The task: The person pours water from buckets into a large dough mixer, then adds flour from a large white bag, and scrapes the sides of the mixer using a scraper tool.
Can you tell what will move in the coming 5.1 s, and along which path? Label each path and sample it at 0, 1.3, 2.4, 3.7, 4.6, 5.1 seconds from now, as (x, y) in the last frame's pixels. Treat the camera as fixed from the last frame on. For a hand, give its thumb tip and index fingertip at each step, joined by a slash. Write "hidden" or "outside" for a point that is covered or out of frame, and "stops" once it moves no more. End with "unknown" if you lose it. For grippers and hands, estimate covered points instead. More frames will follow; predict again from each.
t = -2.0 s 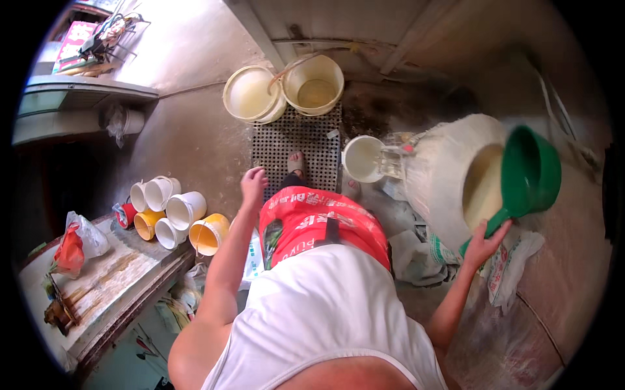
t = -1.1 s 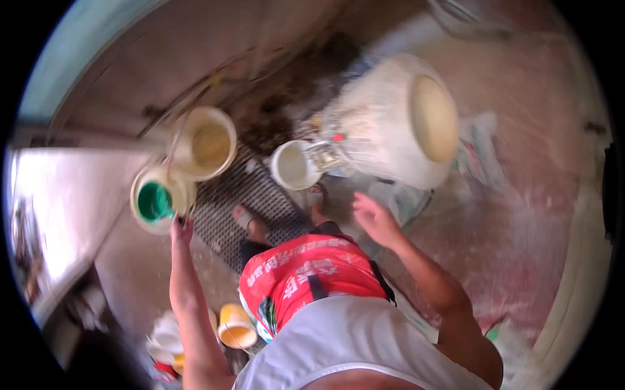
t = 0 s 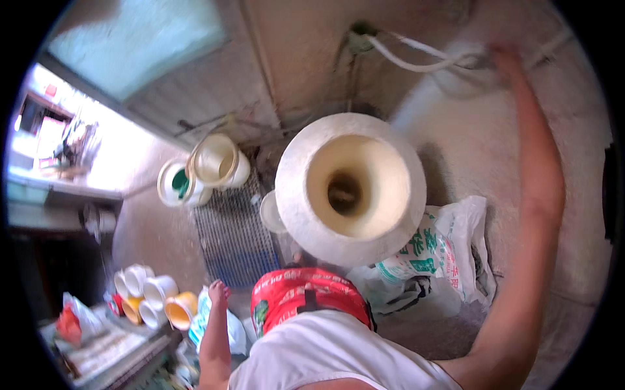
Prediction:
mostly plain white flour bag: (383, 294) (383, 294) (381, 305) (361, 291) (357, 296) (362, 308)
left hand: (220, 286)/(219, 282) (424, 286)/(422, 280) (363, 315)/(369, 314) (346, 309)/(347, 308) (391, 285)/(386, 284) (393, 284)/(386, 288)
right hand: (482, 47)/(481, 42) (430, 297)/(431, 294) (373, 324)/(372, 323) (386, 292)/(393, 288) (382, 300)/(389, 296) (352, 327)/(359, 325)

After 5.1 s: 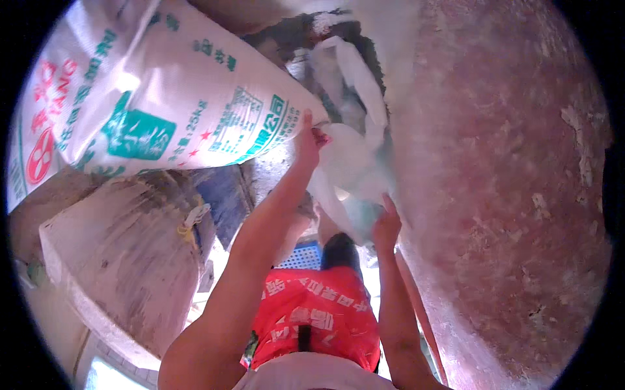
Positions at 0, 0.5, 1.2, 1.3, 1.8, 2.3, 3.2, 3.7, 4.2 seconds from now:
mostly plain white flour bag: (352, 180) (336, 170) (342, 182) (347, 188) (369, 378) hidden hidden hidden hidden
left hand: (305, 112)/(316, 123) (362, 227)/(362, 200) (367, 252)/(363, 249) (378, 264)/(371, 263) outside unknown
right hand: (386, 212)/(385, 195) (391, 198)/(397, 185) (399, 179)/(400, 159) (407, 183)/(407, 159) (391, 333)/(424, 313) (471, 372)/(477, 355) unknown

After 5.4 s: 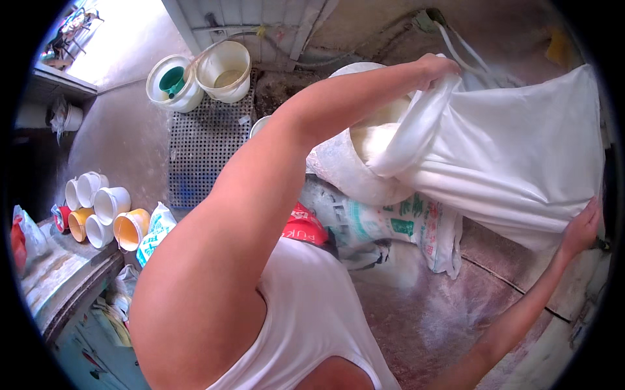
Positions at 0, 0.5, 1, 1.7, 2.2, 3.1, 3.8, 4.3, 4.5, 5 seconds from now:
mostly plain white flour bag: (498, 156) (500, 143) (517, 129) (509, 151) (467, 271) (387, 266) stops
large flour sack with green and red print: (410, 222) (410, 222) (410, 222) (410, 222) (410, 222) (434, 223) (428, 222) (434, 224) (429, 222) (413, 223)
flour-coated green scoop: (436, 227) (436, 227) (436, 227) (436, 227) (436, 227) (436, 227) (436, 227) (422, 230) (417, 228) (399, 223)
left hand: (459, 72)/(453, 75) (450, 71)/(439, 74) (444, 56)/(439, 58) (444, 52)/(436, 51) (507, 291)/(518, 273) (448, 232)/(436, 214) (434, 200)/(428, 190) (442, 215)/(437, 218) (439, 209)/(433, 213) (434, 209)/(428, 213)

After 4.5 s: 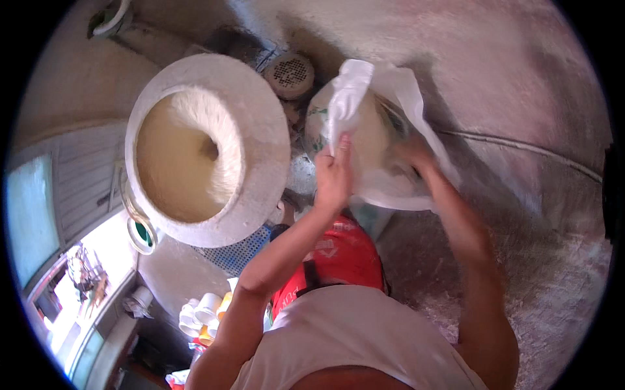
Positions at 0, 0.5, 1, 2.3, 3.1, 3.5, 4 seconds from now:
large flour sack with green and red print: (371, 141) (362, 151) (366, 151) (377, 151) (354, 158) (343, 172) (341, 181)
flour-coated green scoop: (395, 127) (361, 148) (348, 136) (392, 137) (430, 105) (272, 84) (205, 96)
left hand: (343, 133)/(352, 137) (336, 142)/(345, 142) (352, 156)/(352, 155) (338, 145)/(346, 136) (349, 152)/(349, 147) (359, 160)/(352, 145) (364, 162)/(360, 147)
right hand: (395, 145)/(406, 131) (379, 153)/(380, 140) (364, 159)/(366, 157) (419, 187)/(416, 175) (467, 192)/(456, 183) (295, 145)/(287, 140) (199, 143)/(184, 109)

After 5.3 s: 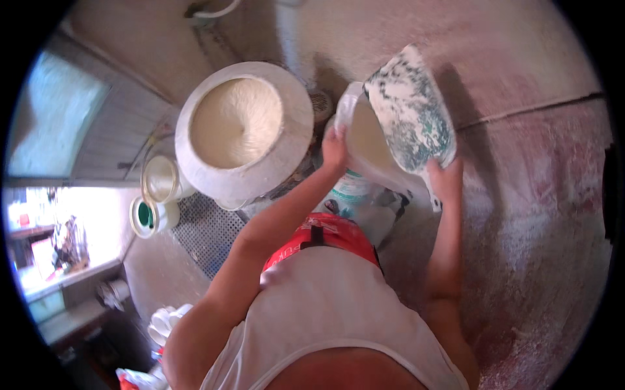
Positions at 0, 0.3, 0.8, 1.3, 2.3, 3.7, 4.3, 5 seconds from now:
large flour sack with green and red print: (361, 161) (376, 148) (372, 140) (366, 136) (376, 146) (356, 162) (357, 159) (352, 159)
flour-coated green scoop: (412, 115) (380, 126) (379, 148) (378, 157) (382, 149) (287, 98) (239, 96) (262, 83)
left hand: (343, 126)/(346, 125) (342, 121)/(350, 123) (348, 130)/(355, 137) (358, 133)/(361, 143) (352, 127)/(357, 133) (358, 158)/(356, 146) (358, 155)/(357, 138) (363, 149)/(356, 141)
right hand: (431, 156)/(439, 129) (404, 150)/(405, 134) (386, 152)/(390, 145) (370, 160)/(372, 156) (390, 172)/(386, 169) (325, 115)/(321, 114) (267, 98)/(264, 71) (297, 94)/(297, 97)

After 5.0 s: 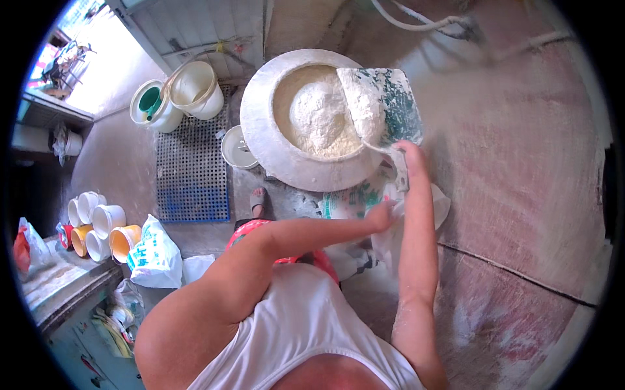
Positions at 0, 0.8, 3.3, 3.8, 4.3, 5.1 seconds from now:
large flour sack with green and red print: (381, 214) (399, 217) (403, 223) (401, 220) (400, 223) (374, 203)
flour-coated green scoop: (383, 109) (433, 239) (408, 221) (408, 221) (408, 221) hidden
left hand: (396, 215)/(394, 204) (409, 191)/(406, 199) (404, 194)/(399, 199) (403, 195)/(399, 201) (403, 216)/(400, 199) (236, 188)/(244, 189)
right hand: (398, 143)/(394, 143) (427, 273)/(431, 264) unknown

